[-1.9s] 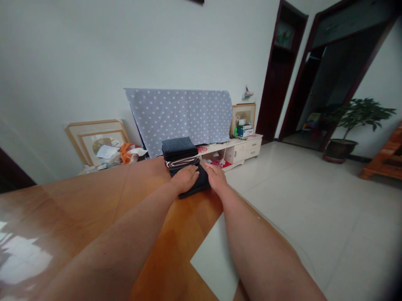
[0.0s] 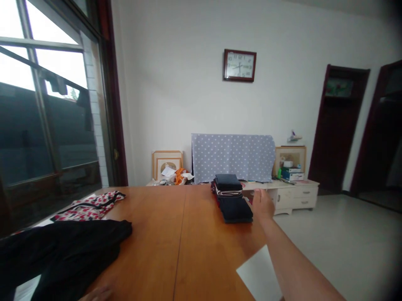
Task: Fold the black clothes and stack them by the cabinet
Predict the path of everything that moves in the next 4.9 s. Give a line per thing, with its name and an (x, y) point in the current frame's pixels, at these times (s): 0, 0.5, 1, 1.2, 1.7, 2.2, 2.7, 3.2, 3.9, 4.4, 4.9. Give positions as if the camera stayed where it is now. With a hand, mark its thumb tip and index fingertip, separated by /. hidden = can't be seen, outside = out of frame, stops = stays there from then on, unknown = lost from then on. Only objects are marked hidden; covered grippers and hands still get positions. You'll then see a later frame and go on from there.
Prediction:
black garment with white label: (53, 253) (53, 253) (53, 253) (53, 253) (53, 253) (53, 253) (38, 288) outside outside outside outside
right hand: (259, 191)/(255, 193) (216, 264)/(222, 284) (218, 282)/outside (219, 283)/outside (216, 289)/outside (213, 295)/outside (214, 295)/outside outside outside outside outside

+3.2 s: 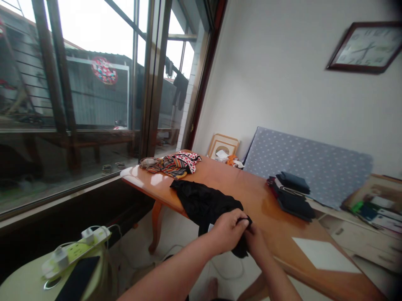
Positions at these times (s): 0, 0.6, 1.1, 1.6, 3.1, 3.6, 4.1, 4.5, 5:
black garment with white label: (212, 209) (230, 221) (240, 220) (235, 214) (249, 259) (250, 248) (244, 258) (244, 249) (229, 257)
left hand: (247, 222)/(249, 225) (225, 181)/(217, 191) (240, 198)/(236, 194) (240, 200)/(240, 194) (210, 178)/(207, 179) (213, 178)/(208, 178) (240, 191)/(239, 190) (257, 218)/(258, 209) unknown
right hand: (241, 225)/(237, 220) (268, 201)/(263, 204) (283, 201)/(278, 203) (262, 218)/(259, 210) unknown

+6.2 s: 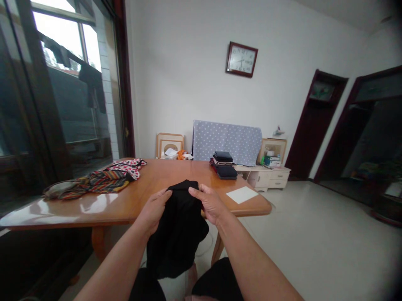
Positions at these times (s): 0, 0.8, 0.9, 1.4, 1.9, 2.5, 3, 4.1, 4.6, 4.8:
black garment with white label: (179, 227) (165, 235) (163, 234) (183, 214) (188, 213) (190, 223) (164, 228) (181, 225) (171, 234) (175, 229)
left hand: (175, 192)/(178, 190) (159, 188)/(167, 188) (159, 187)/(169, 187) (135, 188)/(146, 185) (143, 190)/(145, 189) (179, 190)/(184, 189) (159, 183)/(170, 187) (168, 187)/(169, 190) (156, 185)/(157, 188) (146, 184)/(146, 186)
right hand: (191, 191)/(191, 190) (194, 192)/(196, 196) (182, 206)/(185, 209) (221, 176)/(218, 173) (226, 169)/(220, 166) (205, 172)/(200, 175) (180, 196)/(183, 198) (205, 182)/(204, 180) (206, 179)/(202, 181) (222, 173)/(218, 174)

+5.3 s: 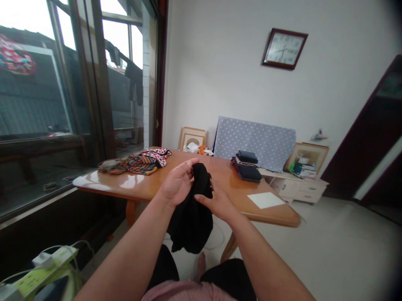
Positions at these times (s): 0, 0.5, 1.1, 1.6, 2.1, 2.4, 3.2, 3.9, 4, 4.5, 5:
black garment with white label: (192, 213) (210, 200) (221, 184) (201, 191) (206, 186) (198, 188) (203, 190) (203, 186) (202, 186) (203, 184) (212, 186)
left hand: (191, 164)/(196, 160) (196, 212)/(199, 199) (197, 185)/(202, 185) unknown
right hand: (202, 194)/(204, 182) (231, 165)/(225, 164) (250, 156)/(242, 155) (220, 181)/(223, 177) (225, 166)/(221, 167) (217, 173)/(220, 167) (229, 168)/(225, 168) (222, 172)/(224, 171) (213, 176)/(213, 176) (231, 168)/(229, 168) (228, 164)/(224, 166)

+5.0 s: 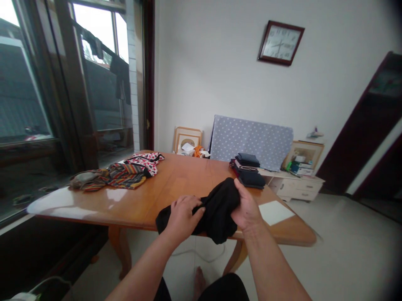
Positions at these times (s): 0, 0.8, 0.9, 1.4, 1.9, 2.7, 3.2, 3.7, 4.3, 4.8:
black garment with white label: (214, 211) (194, 212) (201, 210) (211, 205) (200, 211) (210, 200) (184, 192) (174, 191) (191, 176) (201, 186)
left hand: (204, 208)/(203, 207) (180, 188)/(182, 189) (179, 188)/(182, 186) (184, 210)/(187, 205) (174, 196)/(173, 191) (205, 182)/(204, 179) (174, 144)/(173, 144) unknown
right hand: (234, 181)/(229, 182) (213, 205)/(215, 207) (225, 195)/(225, 198) (250, 176)/(252, 176) (228, 194)/(227, 198) (251, 192)/(251, 189) (212, 208)/(214, 201) (212, 190)/(211, 193) (251, 158)/(251, 156) (250, 166)/(249, 166)

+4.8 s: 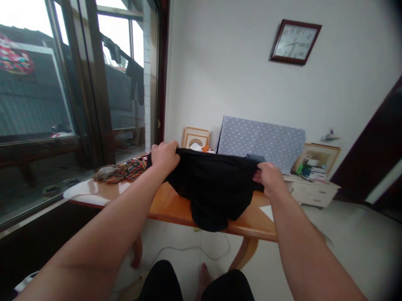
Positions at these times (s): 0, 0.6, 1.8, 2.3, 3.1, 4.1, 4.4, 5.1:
black garment with white label: (212, 182) (221, 154) (205, 194) (208, 192) (216, 176) (221, 221) (225, 208) (215, 195)
left hand: (179, 156)/(179, 149) (181, 141)/(183, 132) (169, 198)/(170, 189) (188, 200)/(192, 198) (181, 156)/(179, 159) (218, 173)/(225, 176) (203, 187)/(203, 190) (190, 175)/(188, 172)
right hand: (259, 166)/(258, 166) (275, 168)/(271, 165) (253, 210)/(252, 212) (252, 218)/(251, 210) (267, 169)/(266, 173) unknown

